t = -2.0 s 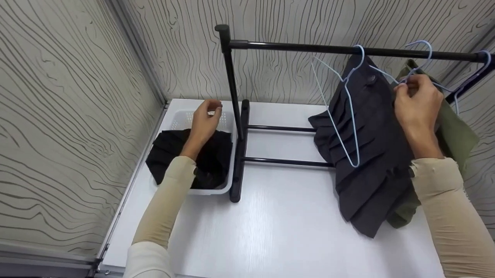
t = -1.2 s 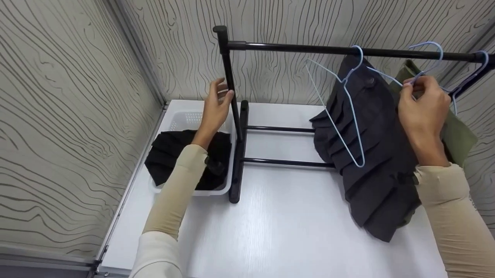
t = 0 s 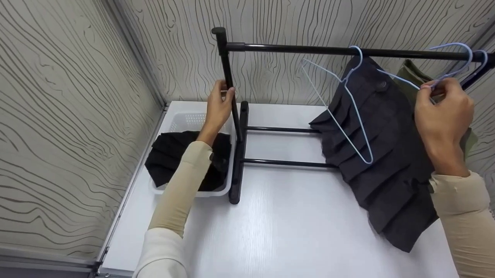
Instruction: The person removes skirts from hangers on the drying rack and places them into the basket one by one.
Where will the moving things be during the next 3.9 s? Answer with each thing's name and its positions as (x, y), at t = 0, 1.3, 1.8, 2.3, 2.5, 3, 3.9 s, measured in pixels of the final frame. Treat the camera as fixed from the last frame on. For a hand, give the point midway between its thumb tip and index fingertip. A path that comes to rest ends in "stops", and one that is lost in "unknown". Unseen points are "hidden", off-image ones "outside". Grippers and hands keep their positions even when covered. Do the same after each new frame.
light blue wire hanger: (425, 89) (431, 96) (424, 98) (421, 98) (418, 98) (410, 96) hidden
right hand: (434, 91) (440, 100) (434, 102) (431, 101) (429, 101) (420, 99) unknown

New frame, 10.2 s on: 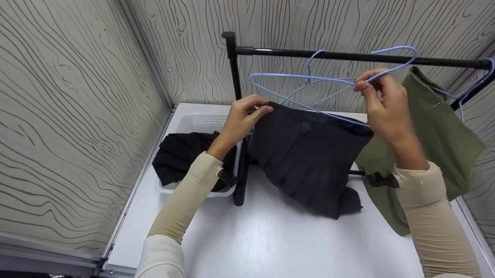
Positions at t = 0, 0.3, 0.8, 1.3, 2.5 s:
dark gray pleated skirt: (306, 157) (288, 164) (283, 164) (279, 164) hidden
light blue wire hanger: (348, 91) (348, 96) (361, 100) (372, 105) hidden
right hand: (364, 89) (363, 93) (375, 95) (386, 100) unknown

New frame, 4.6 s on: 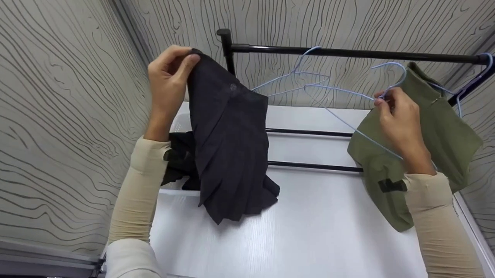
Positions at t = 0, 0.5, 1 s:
left hand: (204, 62) (191, 56) unknown

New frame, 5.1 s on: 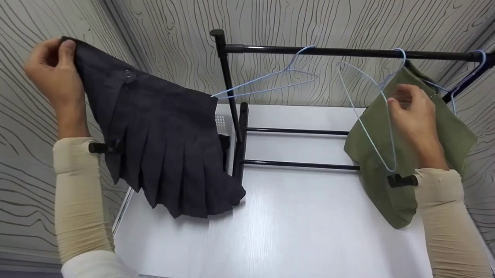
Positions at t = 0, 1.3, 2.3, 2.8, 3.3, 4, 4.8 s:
dark gray pleated skirt: (156, 134) (157, 134) (175, 135) (182, 141) (186, 150) (198, 152) (199, 157)
left hand: (80, 46) (116, 42) (159, 54) (171, 67) (179, 83) (194, 108) (195, 127)
right hand: (399, 99) (411, 102) (419, 99) (422, 99) (427, 97) (445, 100) (461, 98)

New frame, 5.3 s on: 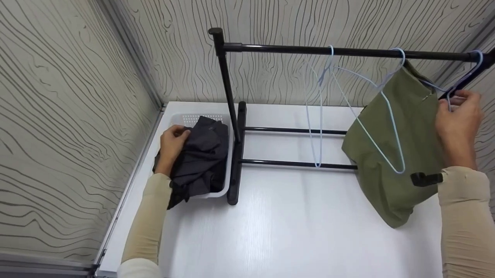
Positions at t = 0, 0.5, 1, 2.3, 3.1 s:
light blue wire hanger: (448, 93) (447, 92) (448, 92) (452, 87) (458, 88)
left hand: (194, 136) (196, 143) (197, 139) (196, 133) (208, 123)

